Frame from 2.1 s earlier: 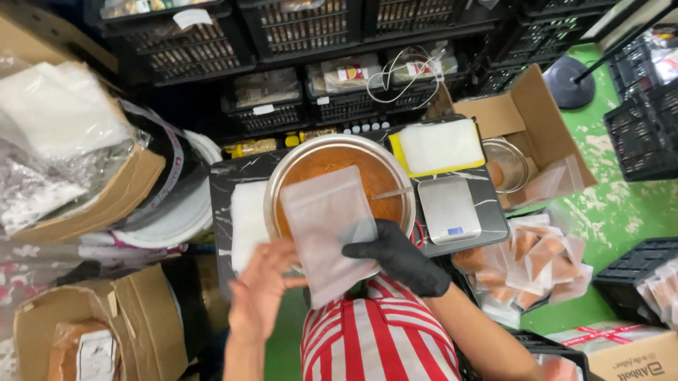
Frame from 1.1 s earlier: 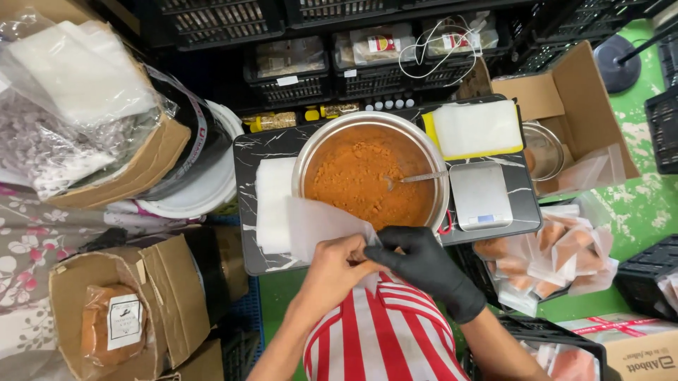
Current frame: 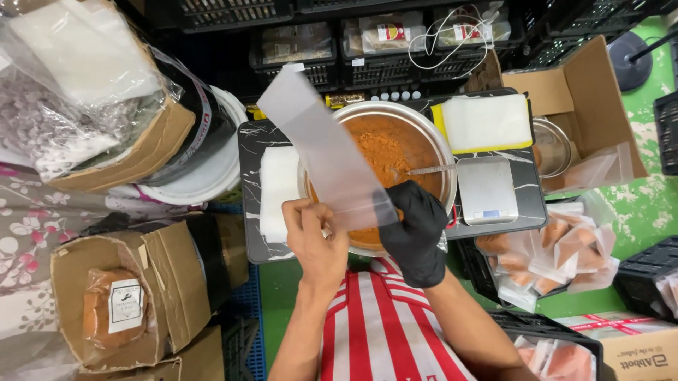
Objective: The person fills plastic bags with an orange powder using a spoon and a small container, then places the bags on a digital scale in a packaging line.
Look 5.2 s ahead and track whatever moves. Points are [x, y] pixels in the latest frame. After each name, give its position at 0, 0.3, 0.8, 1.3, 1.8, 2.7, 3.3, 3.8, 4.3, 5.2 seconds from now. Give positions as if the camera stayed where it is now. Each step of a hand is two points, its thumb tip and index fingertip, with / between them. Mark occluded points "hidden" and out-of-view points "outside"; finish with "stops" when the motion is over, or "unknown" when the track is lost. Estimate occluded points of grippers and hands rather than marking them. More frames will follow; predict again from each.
translucent plastic zip pouch: [326, 153] [266, 154] [319, 156] [319, 226] [321, 254] [329, 269] [339, 285] [331, 244] [307, 217] [303, 237]
left hand: [324, 220]/[329, 219] [304, 218]/[327, 200] [288, 214]/[217, 188] [214, 227]/[216, 231] [236, 233]/[229, 246] [289, 256]/[299, 203] [353, 314]/[387, 243] [339, 278]/[352, 213] [299, 219]/[297, 160] [289, 236]/[281, 193]
right hand: [372, 196]/[377, 203] [361, 228]/[357, 196] [392, 175]/[387, 188] [374, 239]/[375, 233] [371, 282]/[371, 264] [359, 289]/[353, 278] [349, 297]/[368, 296] [381, 235]/[378, 217] [425, 182]/[424, 174] [421, 172]/[419, 168]

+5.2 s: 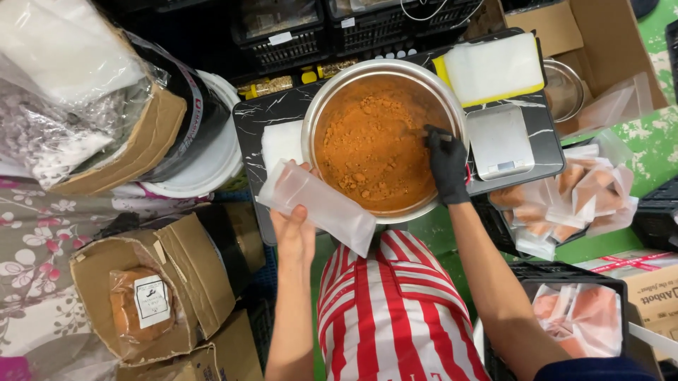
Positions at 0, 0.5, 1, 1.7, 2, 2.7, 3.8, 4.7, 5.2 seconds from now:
translucent plastic zip pouch: [318, 206] [291, 199] [307, 138] [404, 132] [375, 129] [300, 161] [397, 144] [298, 170] [314, 167]
metal spoon: [426, 133] [393, 143] [435, 125] [438, 129] [476, 102] [396, 135] [446, 139] [391, 134] [415, 140]
left hand: [304, 206]/[288, 166] [293, 209]/[258, 169] [347, 167]/[293, 96] [422, 178]/[412, 104] [394, 150]/[375, 102] [334, 174]/[271, 130] [415, 174]/[398, 117] [331, 182]/[279, 145] [345, 179]/[297, 137]
right hand: [429, 128]/[427, 124] [408, 139]/[399, 137] [459, 118]/[451, 120] [448, 125]/[435, 137] [515, 101]/[496, 117] [409, 135]/[403, 130] [461, 145]/[448, 138] [403, 132]/[396, 128] [437, 138]/[430, 135]

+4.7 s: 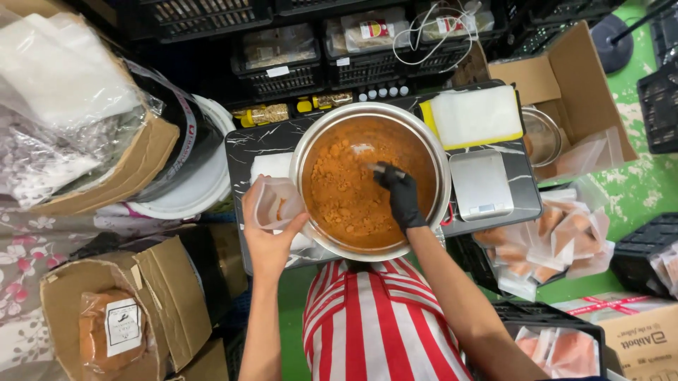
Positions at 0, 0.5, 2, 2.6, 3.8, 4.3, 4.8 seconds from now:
translucent plastic zip pouch: [279, 204] [295, 202] [287, 180] [290, 188] [327, 165] [262, 182] [294, 178]
metal spoon: [376, 168] [398, 176] [406, 171] [390, 189] [464, 140] [371, 176] [411, 172]
left hand: [310, 217]/[261, 179] [325, 214]/[279, 172] [320, 194]/[274, 151] [322, 202]/[280, 160] [349, 175]/[319, 145] [287, 181]/[248, 159] [322, 183]/[279, 149]
right hand: [387, 167]/[381, 163] [419, 176]/[413, 172] [421, 176]/[412, 167] [409, 188]/[400, 183] [497, 144]/[486, 152] [384, 182]/[379, 174] [442, 173]/[430, 168]

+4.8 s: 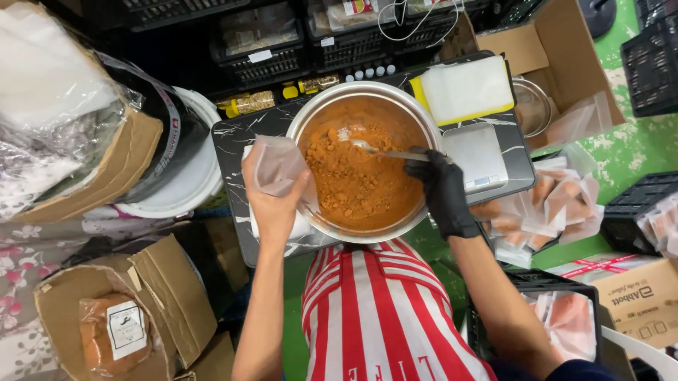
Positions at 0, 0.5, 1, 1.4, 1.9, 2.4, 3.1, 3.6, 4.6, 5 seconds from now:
translucent plastic zip pouch: [281, 169] [362, 161] [332, 159] [290, 175] [293, 182] [338, 161] [367, 154] [279, 171] [318, 157] [364, 159]
metal spoon: [400, 155] [439, 156] [442, 116] [365, 147] [382, 147] [445, 130] [467, 140] [369, 163] [425, 137] [440, 146]
left hand: [311, 173]/[262, 140] [381, 182]/[346, 134] [361, 161]/[310, 134] [318, 165]/[255, 159] [320, 174]/[259, 159] [359, 177]/[318, 136] [390, 170]/[350, 130] [315, 171]/[252, 146] [344, 170]/[303, 128] [377, 183]/[354, 132]
right hand: [431, 152]/[419, 148] [464, 146]/[468, 161] [484, 124]/[469, 121] [380, 145]/[373, 143] [408, 144]/[397, 139] [491, 108]/[476, 109] [489, 146]/[482, 142] [380, 163]/[373, 158] [474, 127]/[455, 124] [480, 123]/[462, 130]

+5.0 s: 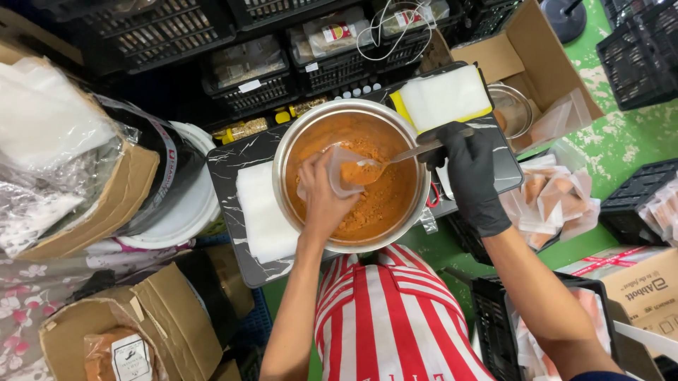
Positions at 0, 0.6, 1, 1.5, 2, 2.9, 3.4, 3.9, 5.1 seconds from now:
translucent plastic zip pouch: [344, 173] [345, 180] [335, 183] [312, 181] [301, 182] [270, 195] [306, 184] [352, 177] [342, 181]
metal spoon: [409, 153] [368, 190] [423, 165] [403, 174] [398, 182] [373, 190] [408, 169] [397, 170] [406, 198]
left hand: [360, 195]/[333, 148] [363, 199]/[331, 159] [354, 196]/[318, 163] [334, 186]/[291, 160] [328, 185]/[281, 158] [302, 190]/[248, 170] [323, 200]/[287, 163] [361, 202]/[344, 152] [361, 193]/[327, 153]
right hand: [441, 129]/[427, 137] [382, 198]/[374, 194] [454, 170]/[441, 158] [434, 180]/[422, 170] [414, 183]/[409, 174] [390, 180]/[382, 180] [429, 153]/[420, 156] [412, 156]/[400, 158] [415, 207]/[405, 198]

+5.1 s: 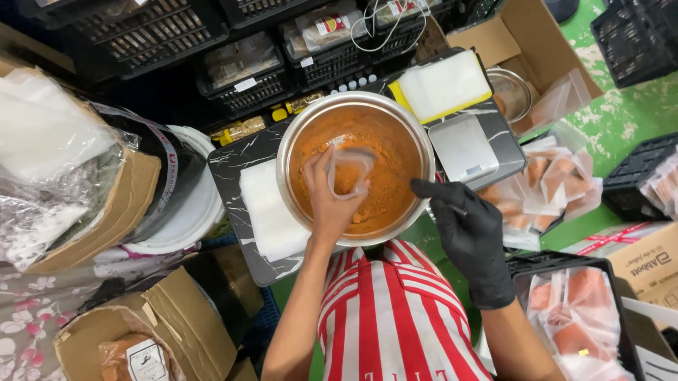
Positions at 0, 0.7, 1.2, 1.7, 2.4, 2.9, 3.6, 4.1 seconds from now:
translucent plastic zip pouch: [350, 174] [343, 182] [436, 177] [569, 142] [511, 131] [512, 128] [478, 137] [426, 138]
metal spoon: [415, 187] [397, 206] [388, 192] [379, 178] [379, 178] [379, 178] [379, 178] hidden
left hand: [369, 185]/[333, 146] [368, 196]/[332, 146] [475, 200]/[438, 130] [587, 179]/[588, 97] [535, 161]/[496, 97] [534, 161]/[487, 99] [490, 154]/[465, 130] [447, 158]/[407, 132]
right hand: [428, 196]/[417, 186] [403, 214]/[402, 202] [464, 188]/[442, 187] [505, 147]/[485, 143] [546, 162]/[529, 159] [544, 160]/[527, 158] [552, 170]/[536, 168] [437, 166]/[432, 157]

